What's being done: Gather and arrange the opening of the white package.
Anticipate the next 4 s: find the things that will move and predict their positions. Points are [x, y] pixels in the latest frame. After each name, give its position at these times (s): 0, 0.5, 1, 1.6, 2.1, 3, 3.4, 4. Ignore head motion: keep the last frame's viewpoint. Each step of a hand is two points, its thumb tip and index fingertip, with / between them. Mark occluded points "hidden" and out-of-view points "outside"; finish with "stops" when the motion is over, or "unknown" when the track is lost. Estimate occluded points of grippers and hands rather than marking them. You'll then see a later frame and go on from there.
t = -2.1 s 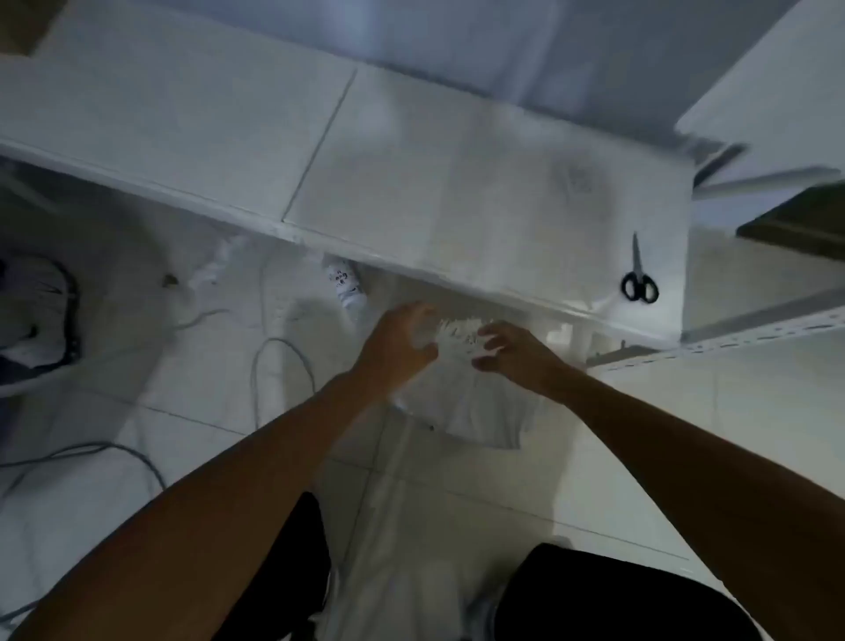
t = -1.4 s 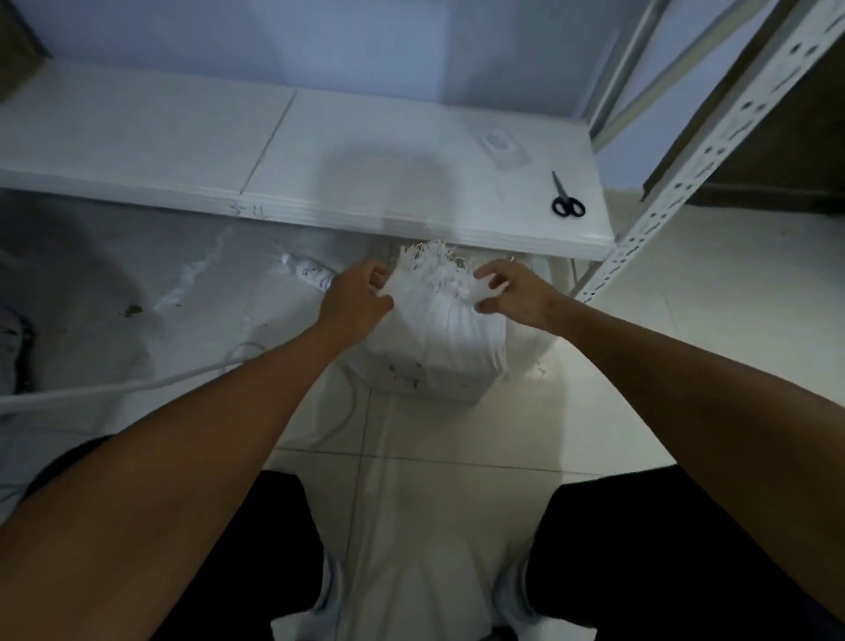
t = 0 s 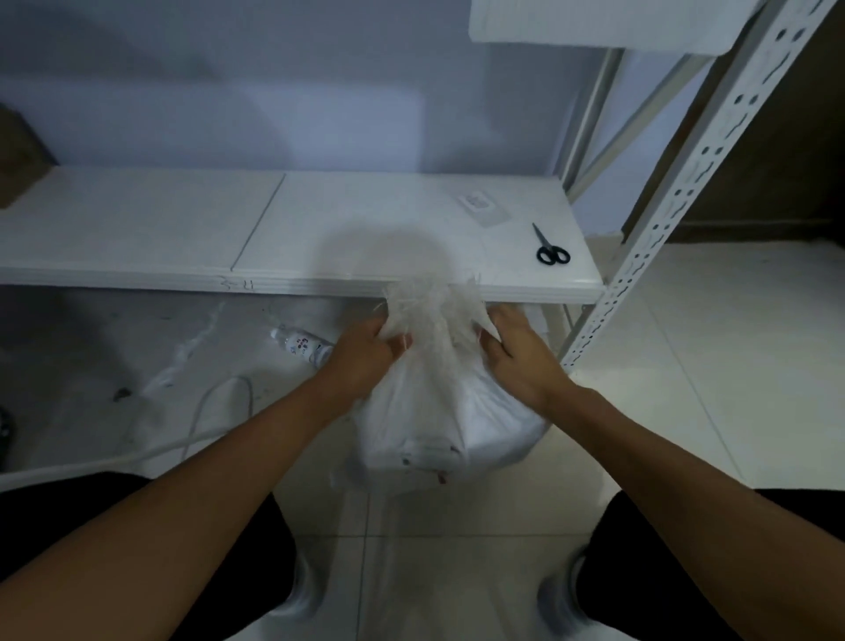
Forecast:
white woven sack: [442, 397] [448, 384] [455, 408] [453, 451] [447, 425] [460, 417] [453, 428] [456, 407]
left hand: [409, 333]/[409, 321] [401, 299]/[421, 294] [451, 334]/[445, 343] [450, 381]/[448, 376] [485, 378]/[462, 316] [465, 345]/[457, 349] [465, 366]/[452, 373] [478, 271]/[465, 271]
right hand: [480, 329]/[473, 319] [459, 314]/[467, 299] [463, 313]/[463, 293] [413, 396]/[425, 384] [450, 323]/[440, 323] [452, 334]/[441, 316] [446, 354]/[450, 343] [490, 241]/[499, 258]

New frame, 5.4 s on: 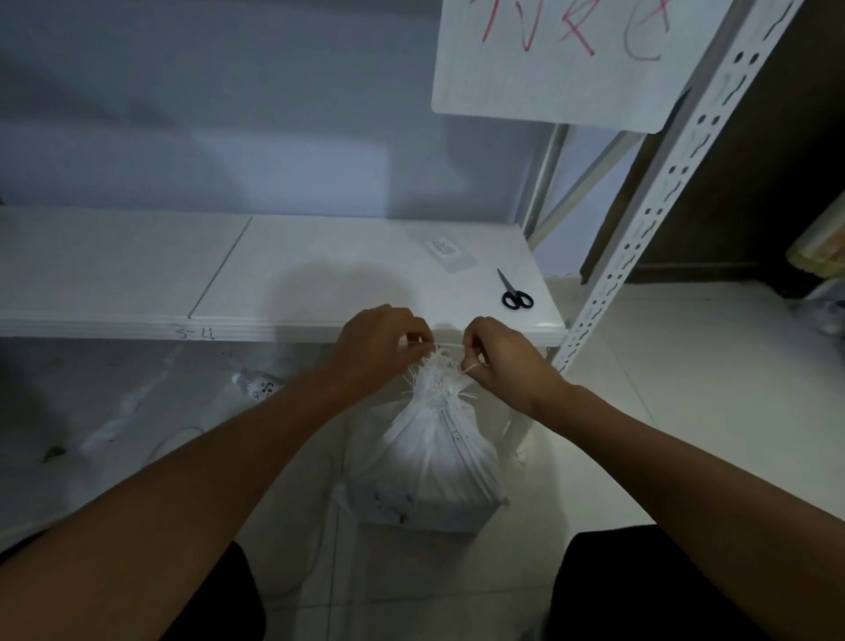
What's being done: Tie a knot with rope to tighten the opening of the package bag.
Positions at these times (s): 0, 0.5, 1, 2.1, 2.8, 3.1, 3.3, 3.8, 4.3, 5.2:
thin white tie cord: [449, 346] [450, 347] [432, 340] [434, 331] [432, 343] [459, 362] hidden hidden hidden hidden
left hand: [433, 344]/[431, 344] [400, 350]/[400, 352] [426, 341]/[416, 324] [413, 321]/[406, 325] [404, 344]/[402, 347] [392, 380]/[389, 366] [412, 430]/[406, 397] [423, 429]/[416, 377] [426, 435]/[420, 408] [419, 420]/[401, 424]
right hand: [468, 357]/[470, 354] [484, 364]/[479, 365] [462, 354]/[459, 354] [472, 337]/[460, 338] [472, 348]/[464, 356] [472, 373]/[463, 375] [471, 398]/[462, 400] [473, 406]/[459, 408] [468, 411]/[452, 413] [463, 402]/[451, 400]

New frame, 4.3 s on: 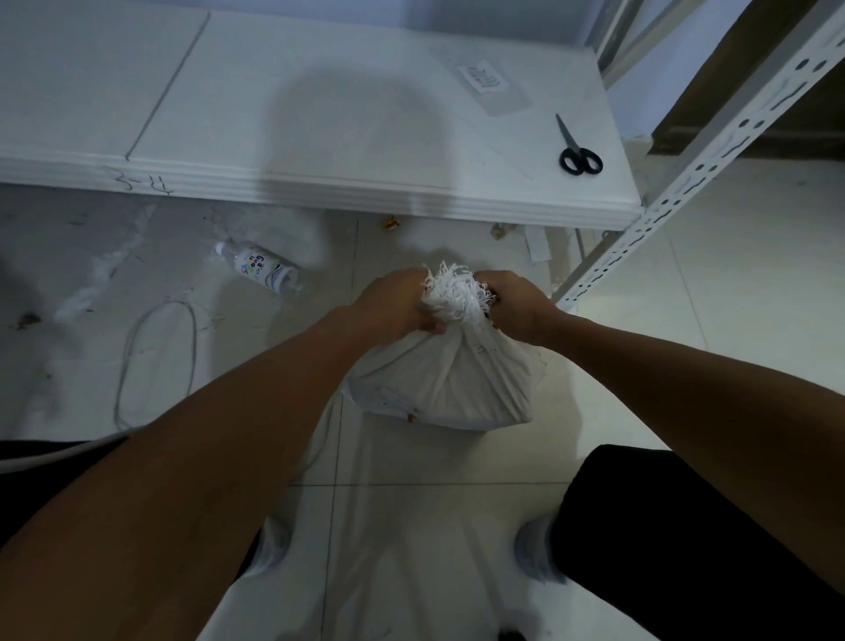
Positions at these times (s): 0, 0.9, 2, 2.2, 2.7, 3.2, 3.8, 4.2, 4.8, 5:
white woven sack: [445, 363] [450, 363] [451, 383] [447, 386] [450, 387] stops
left hand: [445, 333]/[438, 300] [436, 315]/[414, 318] [455, 346]/[455, 350] [471, 354]/[470, 361] [463, 344]/[465, 348] [473, 362]/[473, 363] [474, 343]/[474, 346] [475, 344]/[476, 349] [473, 349]/[472, 347] [476, 352]/[475, 348]
right hand: [501, 308]/[481, 309] [495, 296]/[479, 292] [471, 332]/[482, 332] [479, 342]/[481, 345] [476, 343]/[484, 342] [475, 352]/[477, 349] [482, 362]/[469, 357] [489, 350]/[486, 348] [483, 358]/[485, 357] [479, 359]/[485, 361]

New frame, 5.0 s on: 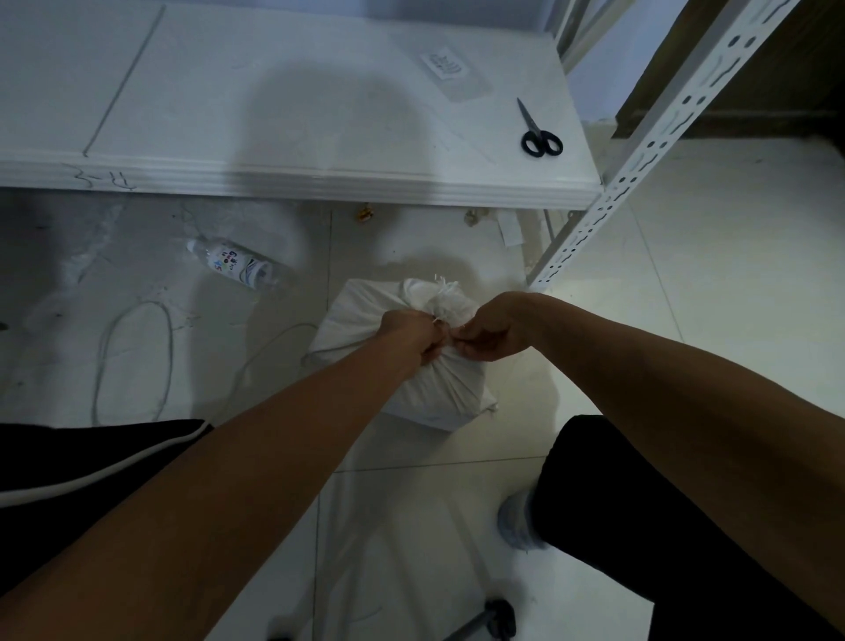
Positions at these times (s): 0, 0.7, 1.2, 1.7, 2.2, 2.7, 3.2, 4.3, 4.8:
left hand: [447, 333]/[447, 330] [444, 334]/[443, 329] [444, 329]/[444, 324] [446, 328]/[445, 324] [445, 325]/[445, 319] [449, 328]/[444, 326] [447, 329]/[447, 335] [437, 321]/[440, 332] [430, 325]/[429, 329]
right hand: [452, 340]/[457, 341] [446, 336]/[448, 337] [447, 332]/[447, 333] [449, 330]/[445, 332] [448, 329]/[442, 328] [451, 332]/[446, 329] [454, 335]/[454, 321] [450, 330]/[458, 308] [445, 326]/[449, 326]

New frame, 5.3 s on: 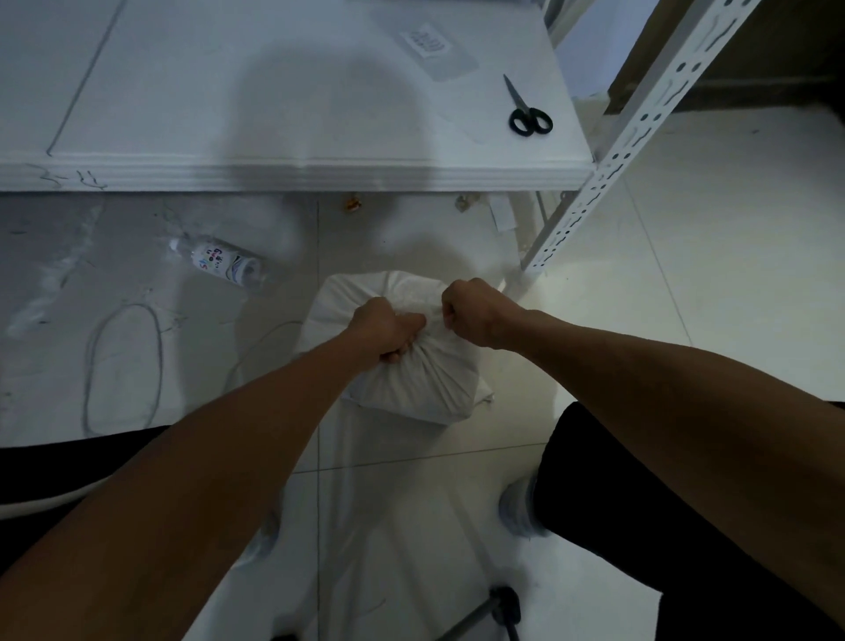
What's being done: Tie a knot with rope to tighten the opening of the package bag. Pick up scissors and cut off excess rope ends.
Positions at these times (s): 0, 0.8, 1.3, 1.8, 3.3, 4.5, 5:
white woven sack: [407, 366] [408, 357] [402, 359] [396, 357] [394, 354] [401, 344] [398, 341]
thin white tie cord: [434, 317] [418, 308] [425, 305] [412, 299] [399, 296] hidden hidden
left hand: [418, 319]/[409, 339] [408, 321]/[386, 289] [422, 312]/[405, 292] [405, 300]/[382, 309] [409, 289]/[394, 284] [398, 301]/[393, 282] [406, 294]/[408, 278]
right hand: [455, 313]/[453, 320] [455, 301]/[440, 290] [422, 298]/[424, 309] [427, 301]/[422, 306] [403, 296]/[408, 302] [545, 112]/[549, 127] [518, 126]/[551, 123]

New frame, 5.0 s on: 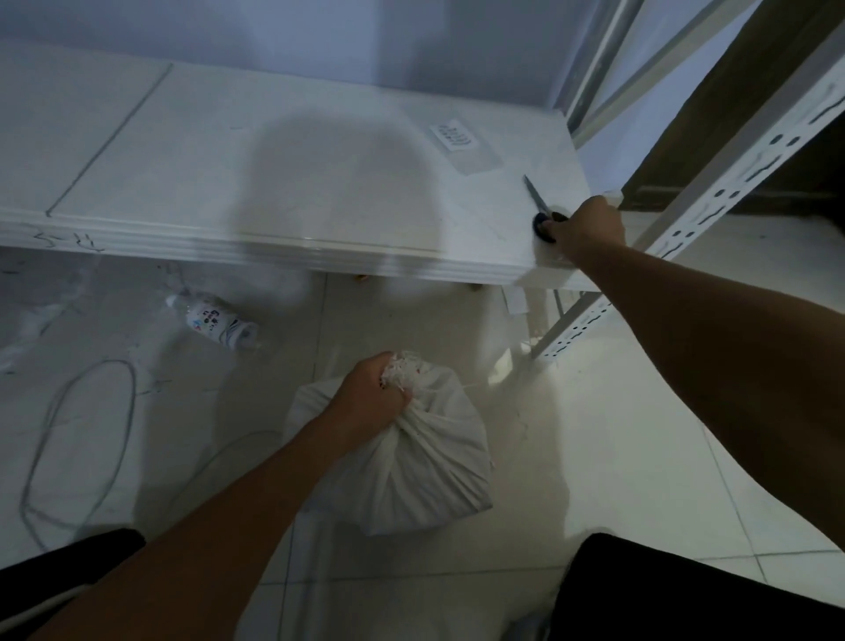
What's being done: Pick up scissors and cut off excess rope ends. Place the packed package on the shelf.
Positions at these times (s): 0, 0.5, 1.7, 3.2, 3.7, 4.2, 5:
white woven sack: [399, 452] [396, 464] [387, 480] [389, 491] [412, 480] [413, 468] [394, 555]
black-handled scissors: [547, 215] [547, 317] [419, 468] [431, 466] [499, 360] [555, 227] [621, 224]
left hand: [412, 394]/[416, 374] [439, 365]/[442, 341] [399, 406]/[388, 395] [401, 413]/[382, 407] [418, 414]/[405, 413] [414, 395]/[406, 387] [339, 302]/[347, 305]
right hand: [543, 225]/[576, 225] [542, 332]/[542, 340] [412, 464]/[442, 499] [421, 453]/[438, 493] [478, 370]/[492, 380] [557, 233]/[587, 230] [525, 339]/[533, 315]

